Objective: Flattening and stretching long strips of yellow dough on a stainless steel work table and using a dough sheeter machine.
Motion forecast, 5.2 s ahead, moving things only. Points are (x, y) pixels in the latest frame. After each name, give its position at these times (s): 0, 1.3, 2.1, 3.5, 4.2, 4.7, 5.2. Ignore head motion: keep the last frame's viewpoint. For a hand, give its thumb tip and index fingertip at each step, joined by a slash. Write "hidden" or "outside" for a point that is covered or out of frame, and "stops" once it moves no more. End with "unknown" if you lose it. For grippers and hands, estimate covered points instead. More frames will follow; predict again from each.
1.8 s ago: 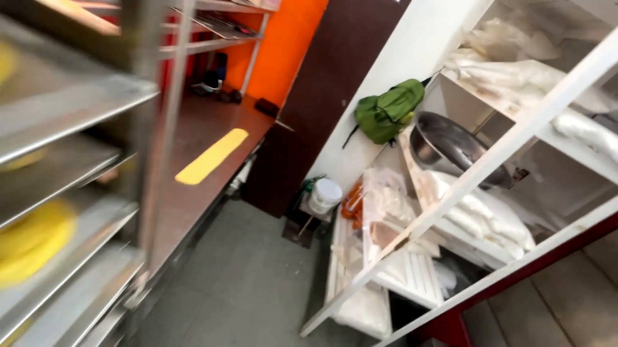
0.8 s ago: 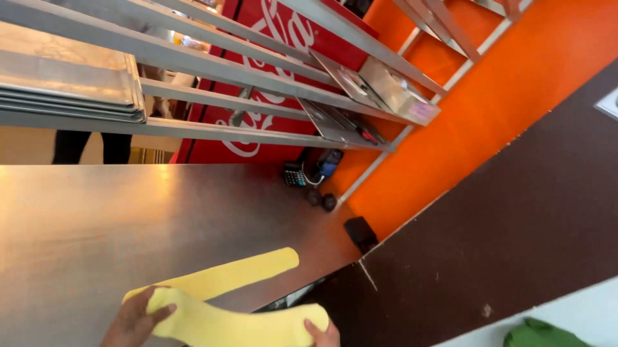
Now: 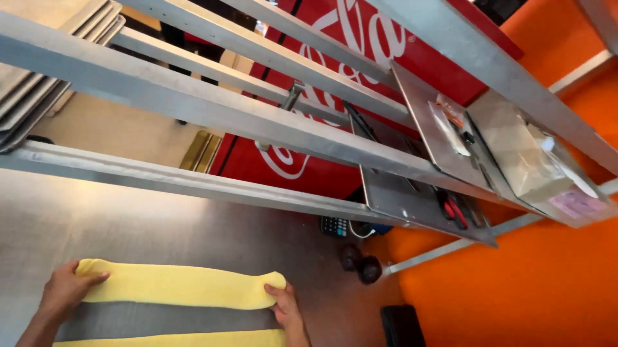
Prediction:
long yellow dough strip: (182, 286) (169, 274) (184, 278) (171, 274) (162, 269) (163, 271) (172, 271)
left hand: (107, 274)/(95, 275) (206, 277)/(215, 269) (110, 268)/(102, 262) (228, 280)/(229, 268) (227, 273)/(238, 264) (226, 260)/(244, 237) (257, 265)/(266, 266)
right hand: (264, 286)/(270, 278) (267, 255)/(274, 248) (255, 262)/(264, 254) (275, 271)/(279, 265) (263, 257)/(263, 248) (276, 273)/(281, 265) (264, 280)/(274, 275)

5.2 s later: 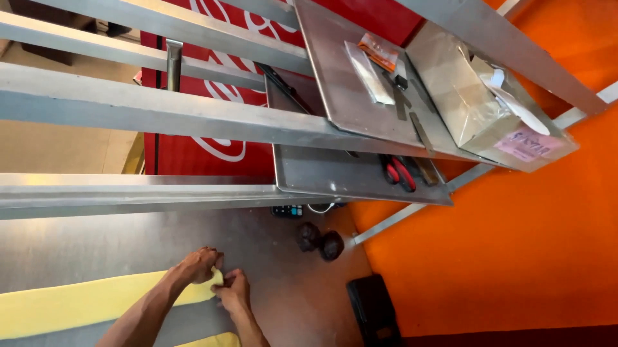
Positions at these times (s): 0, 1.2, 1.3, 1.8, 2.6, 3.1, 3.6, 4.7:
long yellow dough strip: (87, 302) (93, 302) (94, 304) (89, 304) (62, 311) (62, 311) (51, 317) (75, 307)
left hand: (206, 269)/(218, 268) (211, 262)/(222, 267) (209, 262)/(222, 266) (207, 258)/(220, 266) (172, 261)/(187, 249) outside outside outside
right hand: (212, 286)/(224, 278) (212, 291)/(221, 283) (218, 287)/(225, 282) (214, 290)/(222, 285) (223, 279)/(233, 264) (145, 298)/(178, 265) (59, 297)/(71, 282) (72, 334)/(84, 319)

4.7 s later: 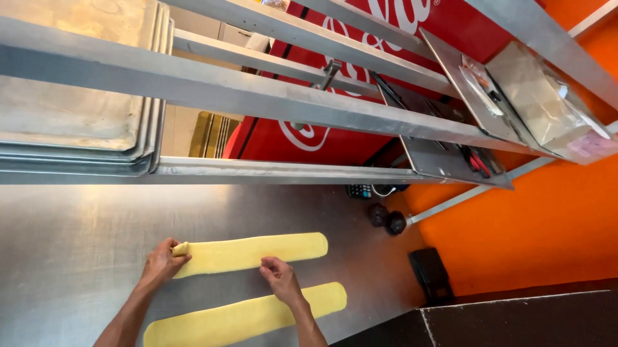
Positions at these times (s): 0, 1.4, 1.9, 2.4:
left hand: (189, 256)/(181, 252) (173, 270)/(170, 257) (190, 260)/(186, 255) (178, 263)/(174, 253)
right hand: (261, 268)/(261, 260) (247, 247)/(245, 238) unknown

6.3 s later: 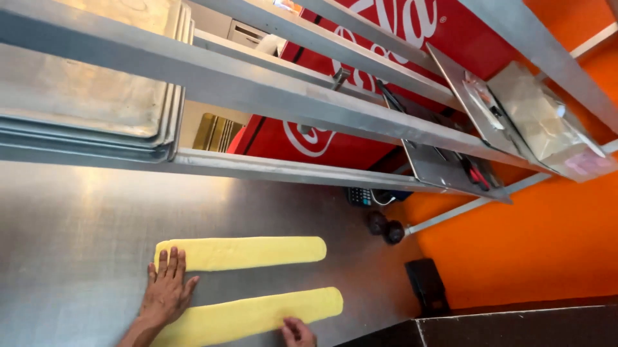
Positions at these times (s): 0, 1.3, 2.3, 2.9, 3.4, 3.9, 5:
left hand: (196, 279)/(182, 251) (210, 273)/(198, 241) (199, 272)/(182, 247) (168, 256)/(159, 252) (165, 248)/(164, 242) (152, 265)/(151, 248) unknown
right hand: (284, 326)/(285, 320) outside/(264, 346) (293, 253)/(302, 234) (175, 295)/(187, 262) (176, 274)/(197, 239) (152, 278)/(168, 242) outside/(145, 321)

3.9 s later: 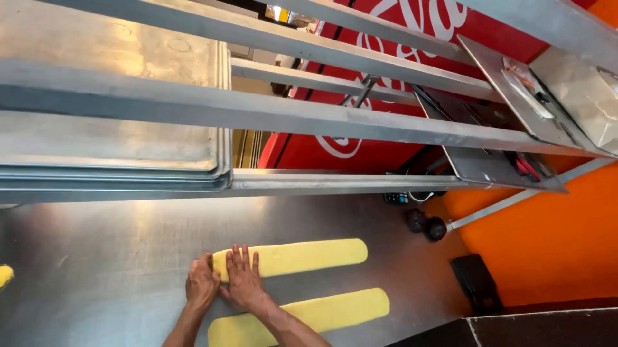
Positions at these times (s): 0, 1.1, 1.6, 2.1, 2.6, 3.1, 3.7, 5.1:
right hand: (217, 284)/(228, 251) outside/(218, 323) outside/(221, 316) outside outside/(232, 338) outside/(223, 346) outside outside/(211, 342)

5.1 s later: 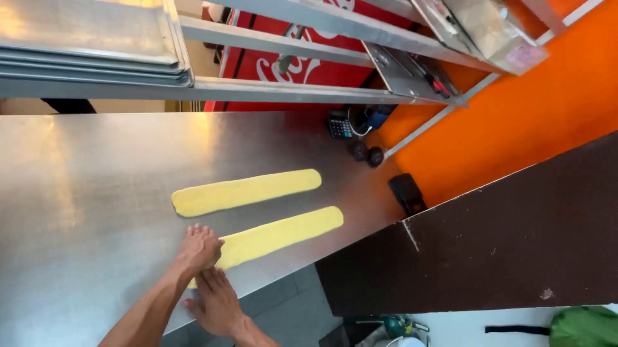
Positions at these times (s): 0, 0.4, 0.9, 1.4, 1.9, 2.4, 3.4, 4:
long yellow dough strip: (266, 239) (262, 243) (265, 242) (260, 234) (266, 228) (277, 233) (287, 230) (275, 232)
left hand: (225, 245)/(217, 228) (246, 246)/(234, 226) (262, 238)/(246, 224) (286, 227)/(272, 215) (308, 221)/(294, 208) (323, 222)/(312, 206) (346, 214)/(337, 202) (343, 240)/(339, 223)
right hand: (187, 298)/(192, 267) (212, 292)/(218, 258) (237, 280)/(240, 245) (270, 262)/(267, 237) (308, 253)/(307, 226) (339, 245)/(331, 224) (354, 236)/(347, 217) (347, 208)/(338, 196)

